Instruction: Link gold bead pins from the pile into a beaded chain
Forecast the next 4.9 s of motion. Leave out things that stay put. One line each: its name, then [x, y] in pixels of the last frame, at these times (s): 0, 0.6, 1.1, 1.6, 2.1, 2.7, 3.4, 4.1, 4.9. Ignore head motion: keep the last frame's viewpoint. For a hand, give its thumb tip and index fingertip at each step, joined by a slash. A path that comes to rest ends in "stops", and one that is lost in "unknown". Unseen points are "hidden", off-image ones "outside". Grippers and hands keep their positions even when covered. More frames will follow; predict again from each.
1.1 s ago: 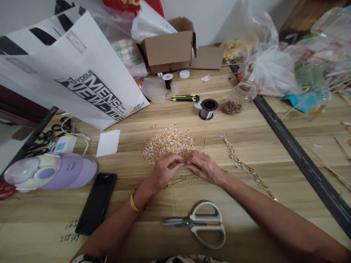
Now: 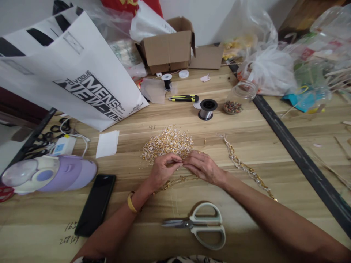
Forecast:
left hand: [183, 164]/[182, 163] [180, 161]/[181, 160] [181, 161]/[182, 160] [181, 161]/[182, 161] [187, 165]/[186, 167] [187, 168]/[184, 171] [180, 160]/[181, 163] [183, 165]/[183, 168] [183, 164]/[184, 167]

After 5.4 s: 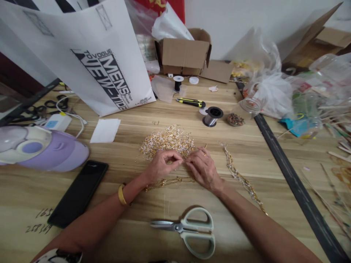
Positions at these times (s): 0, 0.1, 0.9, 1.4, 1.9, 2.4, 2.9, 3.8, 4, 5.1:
small gold bead pin link: [184, 160] [184, 160] [187, 161] [187, 161] [187, 161] [187, 161] [195, 153] [199, 148] stops
left hand: [183, 161]/[182, 165] [183, 161]/[182, 164] [184, 162]/[186, 164] [185, 163]/[186, 165] [185, 162]/[186, 166] [186, 161]/[185, 167] [205, 201]/[210, 202] outside [242, 260]/[252, 254] [187, 166]/[184, 170]
right hand: [189, 163]/[185, 164] [189, 163]/[186, 164] [191, 166]/[189, 165] [191, 166]/[189, 166] [191, 166]/[188, 166] [191, 165]/[188, 166] [197, 156]/[195, 157] [199, 151]/[198, 152] stops

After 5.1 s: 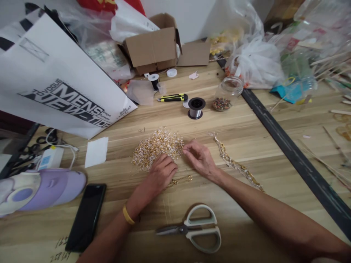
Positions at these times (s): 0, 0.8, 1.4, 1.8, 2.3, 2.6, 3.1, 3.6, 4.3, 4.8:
small gold bead pin link: [183, 149] [173, 162] stops
left hand: [177, 169]/[176, 173] [171, 163]/[170, 163] [172, 164]/[171, 161] [172, 164]/[172, 161] [173, 163]/[173, 163] stops
right hand: [185, 151]/[184, 154] [179, 165]/[176, 165] stops

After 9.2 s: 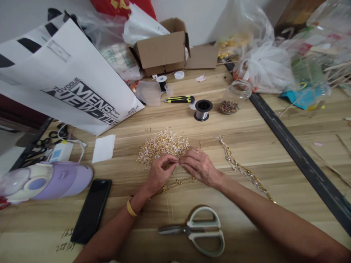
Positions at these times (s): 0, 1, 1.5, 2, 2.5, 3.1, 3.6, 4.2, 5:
small gold bead pin link: [179, 161] [184, 155] [186, 155] [181, 162] stops
left hand: [178, 164]/[178, 164] [186, 180]/[186, 182] [184, 171]/[185, 174] [178, 164]/[178, 163] [179, 165]/[178, 162] [178, 164]/[179, 163] [178, 164]/[179, 164] [178, 164]/[180, 165] [177, 164]/[179, 162]
right hand: [182, 165]/[179, 166] [187, 157]/[186, 158] [188, 158]/[186, 160] [185, 166]/[183, 164] [185, 166]/[182, 165] stops

